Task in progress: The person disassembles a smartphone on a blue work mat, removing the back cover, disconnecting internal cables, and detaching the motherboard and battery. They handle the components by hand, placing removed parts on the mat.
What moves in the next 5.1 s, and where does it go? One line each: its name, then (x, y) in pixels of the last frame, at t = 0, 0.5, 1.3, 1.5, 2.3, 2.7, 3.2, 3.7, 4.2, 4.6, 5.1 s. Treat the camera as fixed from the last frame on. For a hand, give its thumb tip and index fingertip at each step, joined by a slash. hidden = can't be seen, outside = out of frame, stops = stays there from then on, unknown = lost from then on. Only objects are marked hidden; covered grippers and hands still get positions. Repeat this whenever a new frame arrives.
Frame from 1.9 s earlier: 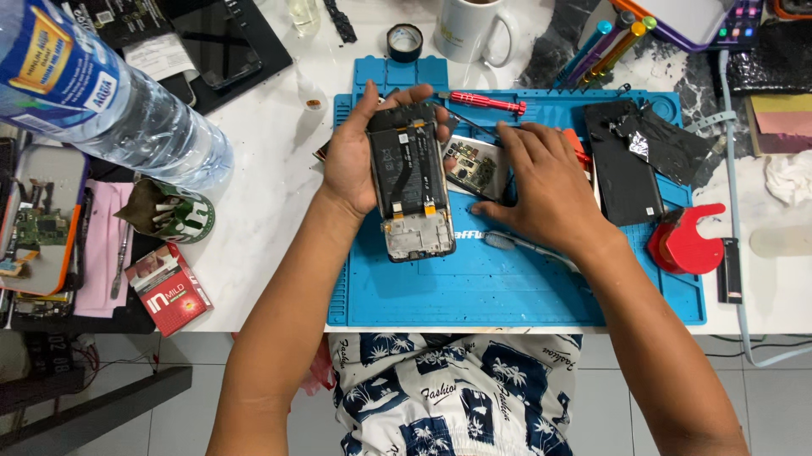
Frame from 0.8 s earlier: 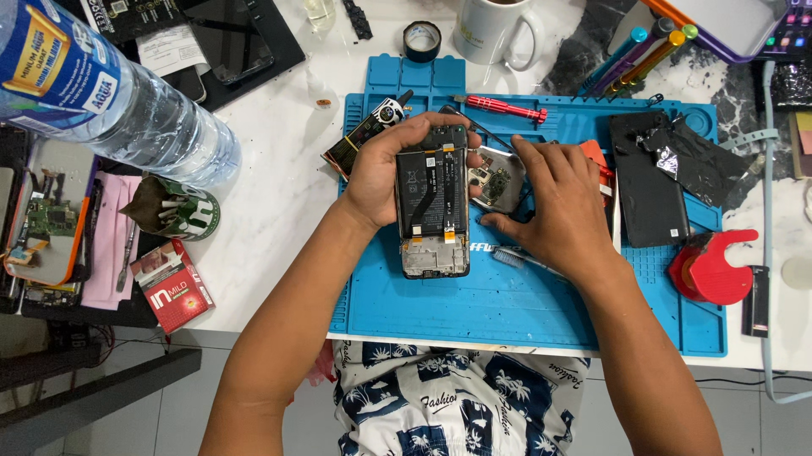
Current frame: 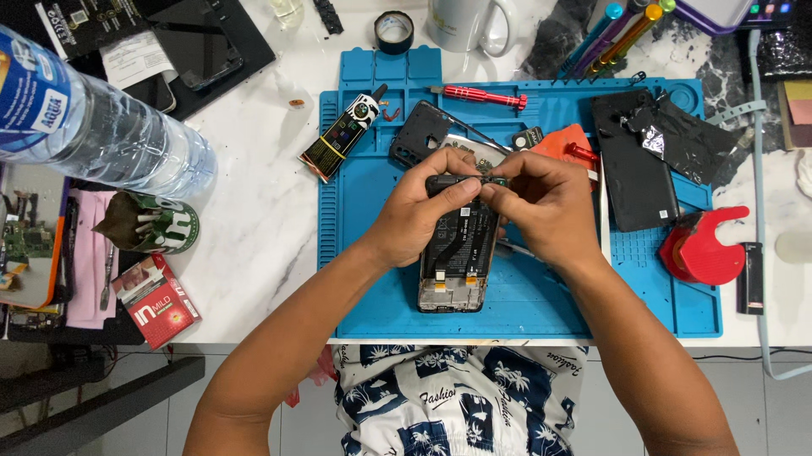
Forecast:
opened smartphone chassis with battery: (458, 243) (454, 222) (423, 218) (421, 217) (377, 176) (381, 172) (382, 158) (358, 189) (383, 200) (397, 195) (402, 196)
green phone motherboard: (469, 156) (469, 156) (469, 156) (469, 156) (461, 168) (456, 178) (488, 152) (489, 152) (453, 181) (457, 179) (461, 180)
small black plastic speaker cover: (452, 184) (441, 154) (425, 149) (433, 150) (366, 101) (364, 98) (348, 89) (278, 192) (300, 212) (318, 209) (327, 208)
left hand: (484, 183)/(488, 187) (457, 156)/(456, 156) (437, 145)/(445, 133) (430, 145)/(448, 131) (352, 96)/(371, 82) (351, 95)/(364, 84) (334, 90)/(343, 77) (268, 201)/(257, 189) (292, 235)/(281, 222) (311, 235)/(298, 219) (319, 232)/(308, 215)
right hand: (482, 190)/(485, 181) (495, 172)/(488, 146) (493, 183)/(505, 155) (489, 180)/(509, 141) (469, 193)/(486, 154) (471, 205)/(483, 149) (514, 156)/(523, 135) (508, 179)/(514, 175) (481, 201)/(484, 202) (485, 191)/(481, 194) (484, 193)/(480, 195)

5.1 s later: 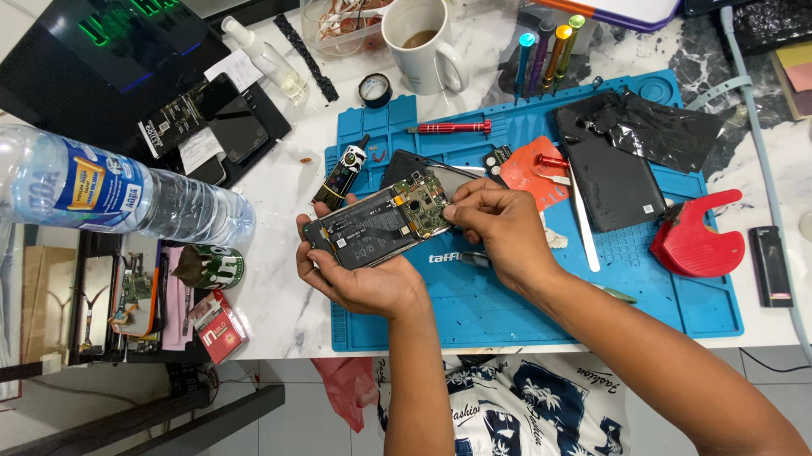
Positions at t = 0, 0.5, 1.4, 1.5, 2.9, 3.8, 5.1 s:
opened smartphone chassis with battery: (378, 223) (377, 225) (379, 229) (381, 229) (456, 216) (463, 231) (449, 230)
green phone motherboard: (425, 203) (424, 206) (427, 210) (428, 209) (484, 169) (460, 193) (446, 193)
small black plastic speaker cover: (316, 239) (317, 242) (319, 245) (319, 244) (424, 277) (464, 287) (452, 283)
left hand: (310, 260)/(302, 247) (309, 261)/(302, 251) (312, 262)/(305, 252) (313, 261)/(307, 251) (352, 278)/(402, 225) (450, 200)/(457, 188) (439, 193)/(440, 198)
right hand: (447, 211)/(446, 213) (447, 216)/(445, 218) (445, 221)/(455, 231) (447, 222)/(456, 234) (501, 173)/(519, 151) (478, 191)/(496, 172) (474, 189)/(477, 171)

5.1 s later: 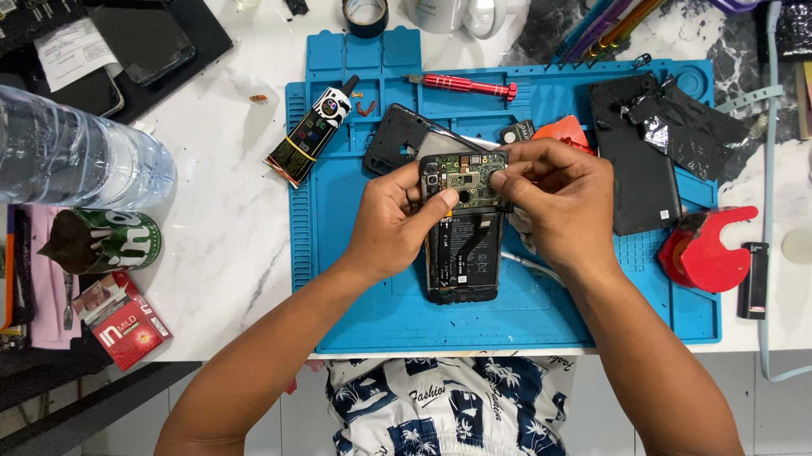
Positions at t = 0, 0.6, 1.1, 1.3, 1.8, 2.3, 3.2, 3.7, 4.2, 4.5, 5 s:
left hand: (462, 182)/(461, 189) (450, 174)/(456, 168) (478, 222)/(456, 154) (480, 225)/(442, 147) (481, 225)/(444, 146) (456, 198)/(451, 145) (456, 194)/(451, 140) (457, 194)/(453, 143) (450, 193)/(447, 144) stops
right hand: (494, 176)/(498, 153) (463, 203)/(478, 139) (471, 201)/(482, 143) (474, 200)/(481, 141) (475, 197)/(484, 139) (473, 198)/(486, 145) (477, 196)/(492, 146) (480, 198)/(495, 144) (482, 201)/(496, 142) (483, 204)/(497, 139) (481, 202)/(502, 125)

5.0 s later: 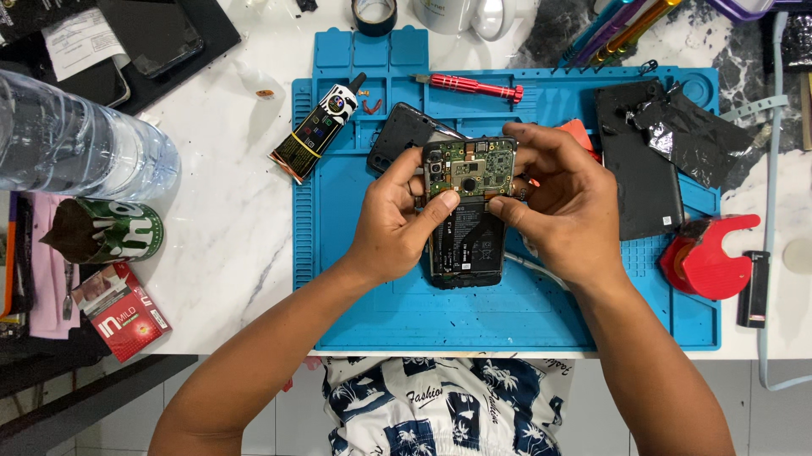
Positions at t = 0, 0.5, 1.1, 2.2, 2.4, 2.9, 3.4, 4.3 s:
opened smartphone chassis with battery: (467, 213) (467, 214) (468, 214) (474, 223) (471, 223) (470, 224) (463, 213) (465, 235)
green phone motherboard: (468, 168) (468, 169) (470, 170) (480, 185) (475, 182) (474, 183) (463, 166) (468, 195)
left hand: (456, 192)/(456, 146) (456, 193)/(456, 150) (456, 192)/(458, 152) (455, 210)/(456, 170) (455, 204)/(454, 166) (452, 203)/(455, 170) (446, 197)/(447, 160) (457, 192)/(459, 192)
right hand: (486, 203)/(508, 127) (479, 203)/(507, 129) (482, 200)/(501, 134) (489, 211)/(511, 167) (474, 212)/(496, 161) (480, 200)/(506, 177) (545, 177)/(511, 150) (503, 188)/(509, 173)

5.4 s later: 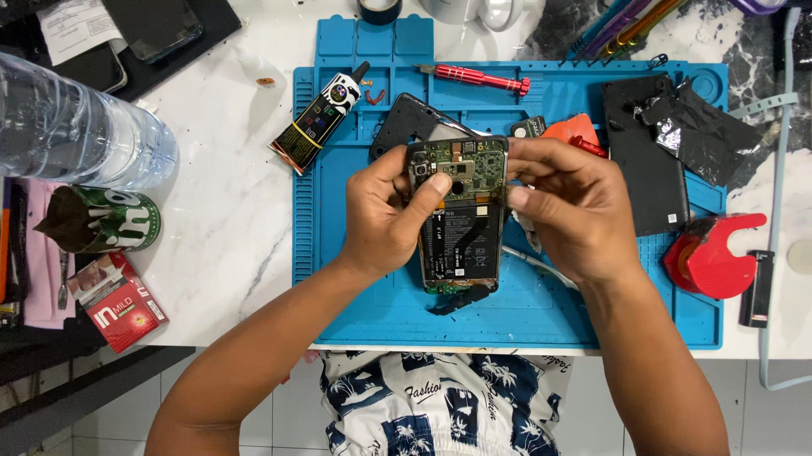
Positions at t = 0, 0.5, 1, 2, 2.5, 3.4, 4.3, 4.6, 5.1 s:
opened smartphone chassis with battery: (458, 215) (459, 215) (460, 213) (457, 214) (457, 211) (448, 207) (446, 208) (439, 207) (433, 200)
green phone motherboard: (458, 171) (459, 171) (462, 172) (457, 173) (453, 171) (443, 164) (438, 169) (429, 160) (421, 155)
left hand: (444, 172)/(449, 167) (446, 182)/(447, 179) (467, 203)/(457, 165) (471, 200)/(451, 168) (469, 196)/(455, 157) (463, 189)/(443, 146) (459, 194)/(439, 154) (447, 185)/(434, 140) (443, 177)/(423, 137)
right hand: (509, 199)/(502, 148) (481, 202)/(506, 138) (489, 197)/(510, 130) (483, 203)/(507, 131) (477, 202)/(502, 126) (498, 194)/(506, 159) (488, 206)/(511, 168) (495, 214)/(498, 173) (486, 225)/(491, 191)

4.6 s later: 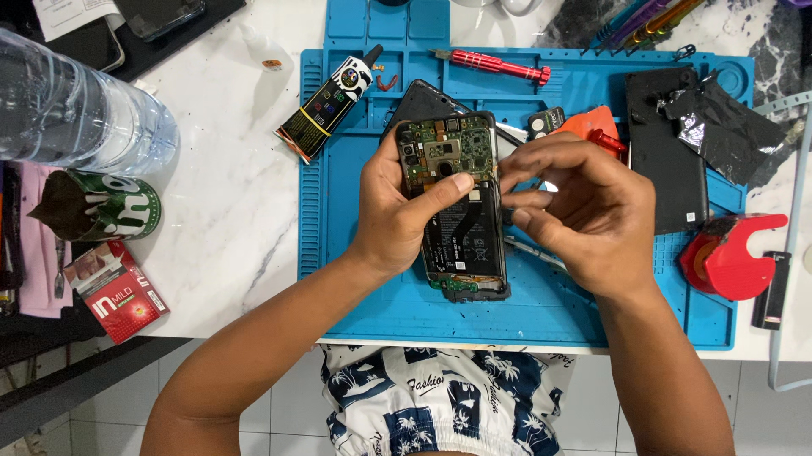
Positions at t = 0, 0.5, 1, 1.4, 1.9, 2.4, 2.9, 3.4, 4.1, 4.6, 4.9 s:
opened smartphone chassis with battery: (455, 201) (448, 194) (445, 192) (446, 193) (442, 192) (447, 195) (452, 205) (462, 219) (464, 224) (463, 225) (466, 232)
green phone motherboard: (447, 152) (437, 146) (437, 149) (437, 148) (433, 146) (438, 150) (449, 164) (462, 181) (467, 186) (466, 191) (467, 208)
left hand: (465, 179)/(452, 131) (461, 170)/(440, 127) (459, 172)/(437, 124) (461, 171)/(438, 126) (455, 168)/(433, 121) (461, 174)/(437, 124) (472, 188)/(449, 150) (485, 206)/(460, 175) (486, 209)/(465, 179) (483, 214)/(460, 181) (483, 229)/(466, 199)
right hand: (515, 211)/(521, 168) (503, 221)/(510, 186) (501, 222)/(507, 186) (502, 217)/(520, 187) (504, 224)/(510, 190) (502, 218)/(518, 192) (508, 209)/(535, 193) (515, 201)/(539, 196) (516, 202)/(538, 194) (510, 208)/(518, 191) (513, 221)/(521, 202)

